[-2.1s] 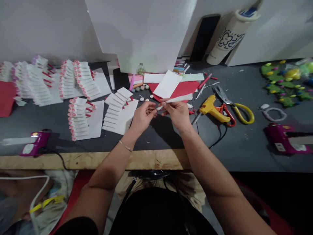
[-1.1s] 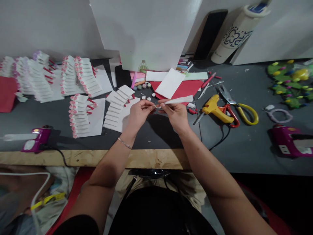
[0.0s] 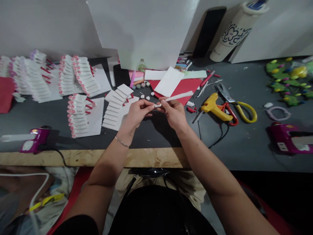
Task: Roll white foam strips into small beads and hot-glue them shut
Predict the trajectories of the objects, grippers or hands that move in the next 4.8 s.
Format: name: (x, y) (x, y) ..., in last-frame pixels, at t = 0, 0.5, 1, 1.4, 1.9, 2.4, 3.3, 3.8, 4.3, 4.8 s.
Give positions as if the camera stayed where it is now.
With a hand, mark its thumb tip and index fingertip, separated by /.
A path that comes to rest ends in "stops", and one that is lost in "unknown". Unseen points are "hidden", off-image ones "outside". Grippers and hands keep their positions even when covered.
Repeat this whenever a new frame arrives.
white foam strip: (174, 98) (175, 97) (174, 99) (175, 99) (174, 99) (171, 100) (174, 102) (176, 106) (171, 104) (170, 105)
right hand: (160, 100)/(159, 100) (161, 99)/(160, 100) (161, 100)/(160, 100) (161, 100)/(159, 100) (159, 101)/(158, 101) (156, 105)/(155, 104) (160, 101)/(160, 102) (160, 101)/(158, 100) (158, 102)/(156, 101) (157, 103)/(155, 103)

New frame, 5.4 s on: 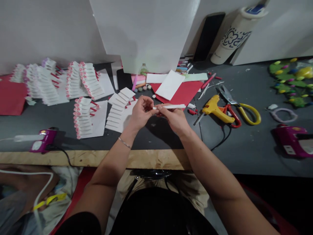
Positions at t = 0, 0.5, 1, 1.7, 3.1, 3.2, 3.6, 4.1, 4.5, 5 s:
white foam strip: (170, 107) (173, 105) (172, 106) (158, 106) (160, 108) (160, 108) (159, 105) (158, 107) (158, 109) (159, 110)
left hand: (161, 109)/(151, 104) (160, 110)/(157, 103) (158, 107)/(160, 105) (159, 108)/(160, 105) (162, 110)/(162, 105) (161, 110)/(162, 105) (159, 107)/(159, 105) (161, 108)/(158, 108) (161, 110)/(155, 111) (163, 112)/(158, 111)

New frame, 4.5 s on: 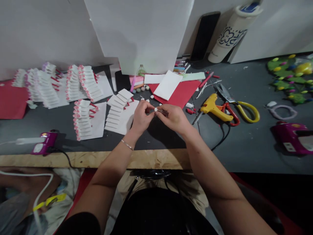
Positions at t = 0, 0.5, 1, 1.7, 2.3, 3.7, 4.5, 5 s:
left hand: (159, 110)/(153, 111) (160, 113)/(156, 111) (158, 109)/(160, 106) (157, 108)/(154, 108) (160, 112)/(155, 112) (161, 112)/(160, 110) (158, 111)/(160, 107) (159, 109)/(158, 106)

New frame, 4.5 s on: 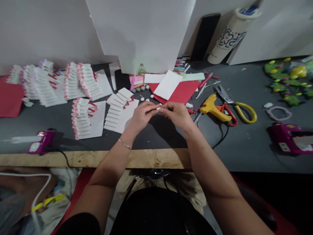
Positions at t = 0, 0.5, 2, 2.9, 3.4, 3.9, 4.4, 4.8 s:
right hand: (158, 110)/(159, 112) (159, 108)/(158, 110) (164, 103)/(162, 102) (161, 108)/(159, 111) (161, 108)/(160, 110) (161, 108)/(162, 111) (161, 108)/(162, 111) (164, 102)/(162, 105)

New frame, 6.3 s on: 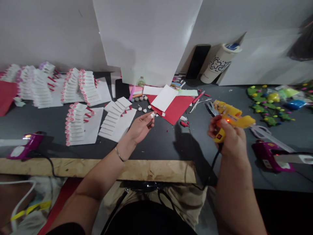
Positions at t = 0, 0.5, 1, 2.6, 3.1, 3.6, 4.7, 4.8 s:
yellow hot glue gun: (229, 117) (178, 135) (174, 137) (174, 138) (182, 138) (190, 138) (205, 133) (206, 131)
right hand: (217, 119)/(214, 122) (169, 144)/(169, 143) (164, 144)/(167, 144) (163, 143)/(171, 147) unknown

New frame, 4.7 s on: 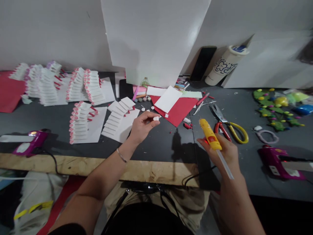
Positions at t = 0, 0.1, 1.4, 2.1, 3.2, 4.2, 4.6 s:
white foam strip: (156, 119) (155, 118) (163, 129) (162, 127) (165, 124) (165, 123) (151, 122)
left hand: (160, 122)/(159, 118) (160, 122)/(158, 115) (164, 129)/(162, 129) (163, 128)/(164, 127) (166, 127)/(163, 122) (164, 125)/(163, 119) (150, 123)/(151, 122)
right hand: (198, 139)/(208, 145) (198, 137)/(209, 144) (162, 136)/(161, 130) (159, 131)/(160, 128) (167, 129)/(164, 124) (169, 127)/(167, 121) (179, 123)/(178, 117)

